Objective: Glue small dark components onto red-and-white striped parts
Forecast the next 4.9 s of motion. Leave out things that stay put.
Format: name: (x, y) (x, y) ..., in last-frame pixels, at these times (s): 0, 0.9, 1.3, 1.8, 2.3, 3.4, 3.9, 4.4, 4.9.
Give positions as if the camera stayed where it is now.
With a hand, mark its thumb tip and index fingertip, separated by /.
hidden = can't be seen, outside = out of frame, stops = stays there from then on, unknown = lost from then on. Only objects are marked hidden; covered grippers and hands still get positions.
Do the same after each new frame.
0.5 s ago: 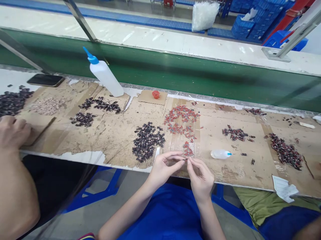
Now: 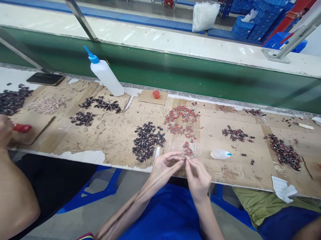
small glue bottle with teal tip: (220, 154) (213, 148) (206, 143) (219, 154) (199, 157) (211, 156) (217, 148) stops
assembled dark and striped piece: (185, 157) (249, 170) stops
small dark component: hidden hidden hidden (178, 157) (179, 155) (179, 156) (184, 156) (190, 155) (183, 157)
red-and-white striped part: hidden hidden hidden hidden hidden hidden hidden (193, 155) (186, 157)
left hand: (184, 161)/(183, 154) (164, 133)/(165, 134) (171, 139)/(173, 142) (176, 159)/(179, 157) (177, 157)/(179, 156) (177, 157)/(179, 156) (184, 147)/(185, 148) (189, 160)/(191, 155) (181, 157)/(183, 156)
right hand: (188, 163)/(184, 160) (212, 155)/(218, 148) (202, 149)/(210, 139) (218, 155)/(216, 152) (197, 155)/(198, 157) (208, 155)/(211, 156) (210, 151)/(230, 151) (193, 158)/(192, 158) (189, 159)/(190, 153)

